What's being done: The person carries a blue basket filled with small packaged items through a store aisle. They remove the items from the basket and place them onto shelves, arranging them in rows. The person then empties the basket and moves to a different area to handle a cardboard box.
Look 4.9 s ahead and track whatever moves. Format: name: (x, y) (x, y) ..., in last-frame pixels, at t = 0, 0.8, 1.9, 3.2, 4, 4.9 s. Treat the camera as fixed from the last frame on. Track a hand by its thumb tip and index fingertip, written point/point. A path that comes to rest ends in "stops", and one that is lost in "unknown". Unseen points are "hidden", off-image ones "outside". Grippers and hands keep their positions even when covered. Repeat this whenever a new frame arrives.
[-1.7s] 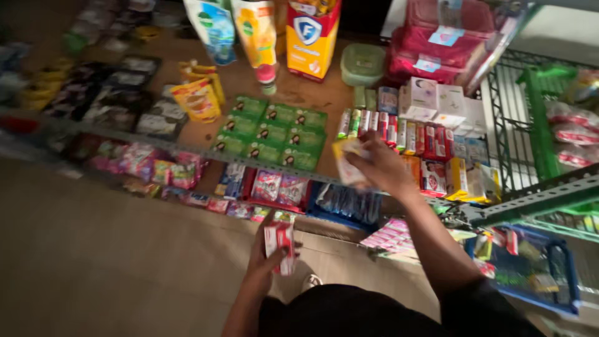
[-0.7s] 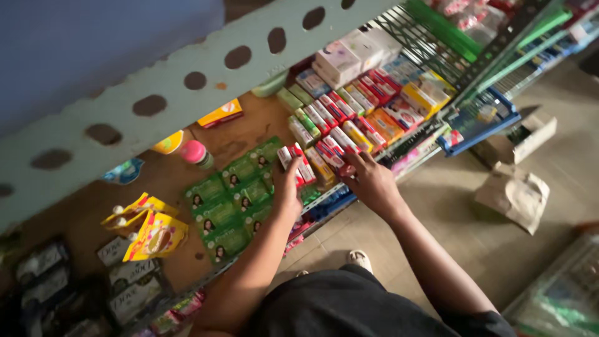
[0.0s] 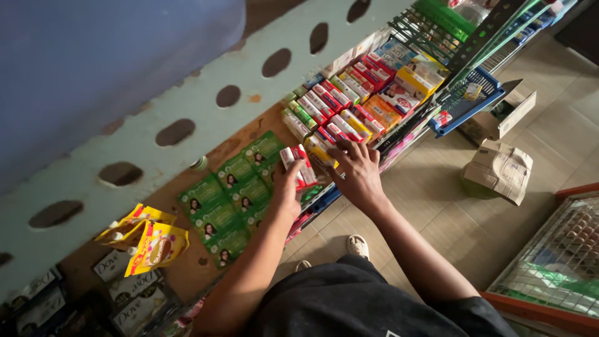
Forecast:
left hand: (300, 161)/(297, 155) (316, 172)/(302, 154) (293, 199)/(264, 168) (441, 221)/(445, 202) (438, 163)/(435, 151) (427, 185)/(411, 176)
right hand: (329, 169)/(330, 149) (317, 186)/(315, 164) (330, 206)/(330, 186) (464, 228)/(471, 215) (464, 178)/(465, 167) (431, 122)/(435, 120)

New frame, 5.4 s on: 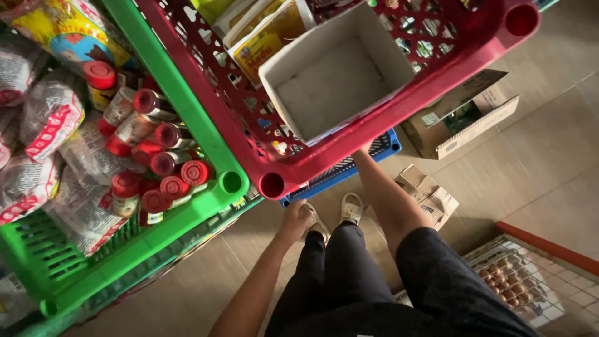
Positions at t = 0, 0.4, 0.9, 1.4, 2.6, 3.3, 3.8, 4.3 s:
stack of green, yellow and red soap bars: hidden hidden hidden (300, 222) (293, 217) (354, 226) (411, 270) (415, 295)
left hand: (316, 204)/(309, 191) (313, 208)/(305, 196) (309, 179)/(304, 170) (296, 208)/(285, 197) (289, 209)/(283, 199) (343, 198)/(349, 190) (414, 258)/(428, 220) (433, 290)/(437, 251)
right hand: (339, 110)/(352, 113) (333, 101)/(341, 103) (318, 153)/(317, 153) (320, 112)/(326, 110) (277, 119)/(279, 115) (348, 242)/(370, 217) (403, 281)/(450, 277) (395, 301)/(454, 322)

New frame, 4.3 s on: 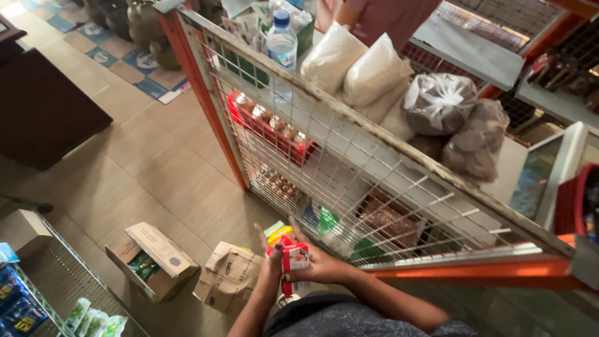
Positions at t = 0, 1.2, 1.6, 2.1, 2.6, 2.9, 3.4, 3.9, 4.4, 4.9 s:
stack of green, yellow and red soap bars: (288, 251) (354, 311) (449, 336) (432, 334) outside outside outside outside outside outside
left hand: (274, 243)/(261, 231) outside/(320, 254) outside/(430, 294) (415, 330)/(416, 312) outside outside outside outside outside outside
right hand: (286, 279)/(295, 218) outside/(357, 262) outside/(432, 310) outside/(412, 321) outside outside/(360, 327) (337, 336)/outside outside outside outside

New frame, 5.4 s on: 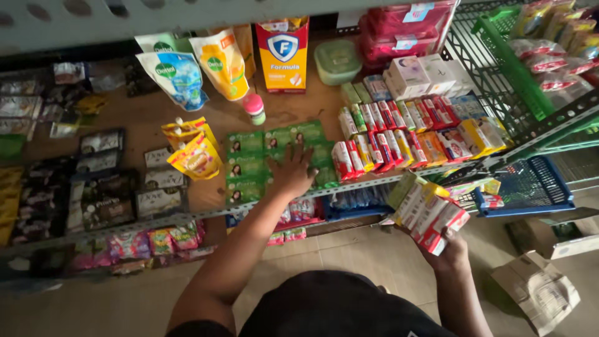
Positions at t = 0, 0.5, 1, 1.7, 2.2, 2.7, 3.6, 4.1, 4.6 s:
red and white soap bars: (347, 159) (347, 159) (331, 165) (340, 162) (332, 162) (331, 170) stops
stack of green, yellow and red soap bars: (426, 213) (415, 211) (418, 208) (422, 199) (357, 122) (306, 134) (314, 135) (311, 138) (310, 138)
sheet of green shampoo sachets: (276, 163) (260, 164) (251, 164) stops
left hand: (315, 171)/(309, 148) (296, 183)/(290, 157) (329, 173)/(308, 165) (332, 176)/(318, 156) (316, 164)/(308, 160) (292, 137)/(275, 125) (293, 142)/(285, 128) (301, 150)/(287, 138) (307, 145)/(288, 134)
right hand: (448, 232)/(427, 199) (435, 229)/(414, 202) (438, 226)/(419, 198) (440, 212)/(420, 190) (366, 162)/(363, 85) (325, 141)/(279, 129) (301, 124)/(294, 104) (306, 153)/(291, 124) (320, 159)/(287, 123)

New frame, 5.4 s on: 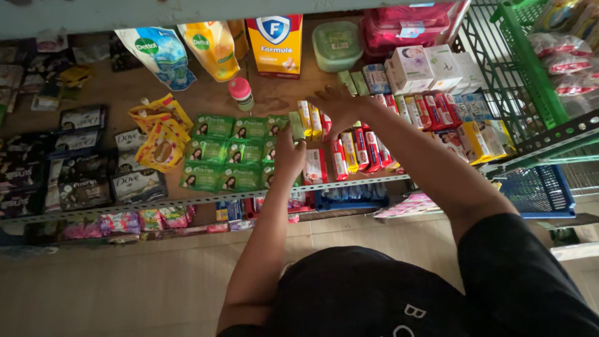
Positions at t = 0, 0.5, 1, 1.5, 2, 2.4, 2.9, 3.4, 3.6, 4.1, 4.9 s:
red and white soap bars: (323, 164) (323, 164) (327, 163) (331, 163) (335, 159) stops
left hand: (304, 139)/(290, 115) (303, 134)/(290, 117) (295, 124)/(286, 115) (299, 140)/(268, 116) (337, 183)/(320, 153) (321, 181)/(317, 150) (332, 178)/(317, 145) (310, 159)/(279, 137) (314, 164)/(284, 139) (295, 169)/(265, 143) (325, 246)/(324, 215)
right hand: (332, 145)/(303, 95) (311, 149)/(293, 100) (300, 182)/(305, 168) (326, 183)/(324, 154) (346, 182)/(343, 150) (339, 176)/(337, 157) (343, 152)/(343, 131) (312, 121)/(312, 106) (310, 121)/(311, 102) (316, 155)/(326, 120) (348, 249)/(359, 226)

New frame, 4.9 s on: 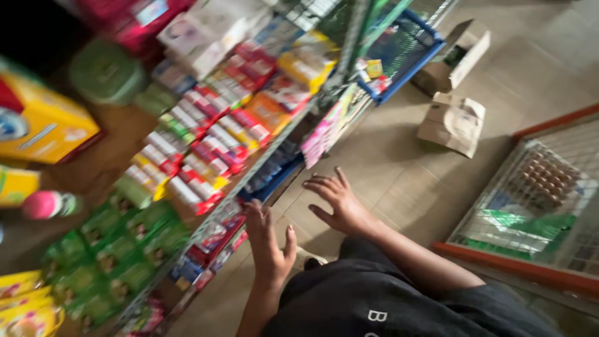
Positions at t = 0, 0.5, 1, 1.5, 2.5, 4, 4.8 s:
blue plastic basket: (401, 56) (401, 56) (401, 56) (381, 57) (431, 48) (430, 135) (373, 161)
yellow Nuvo soap bar: hidden hidden hidden hidden (354, 106) (320, 159) (293, 146)
left hand: (290, 226)/(266, 207) (384, 195)/(380, 170) (387, 187)/(376, 167) (348, 124)/(322, 117) (368, 134)/(364, 135) (364, 203)/(357, 198) (344, 228)/(333, 226)
right hand: (312, 208)/(305, 185) (399, 195)/(399, 172) (420, 188)/(423, 170) (419, 151)/(419, 134) (428, 89)/(417, 76) (352, 172)/(331, 152) (307, 154)/(279, 149)

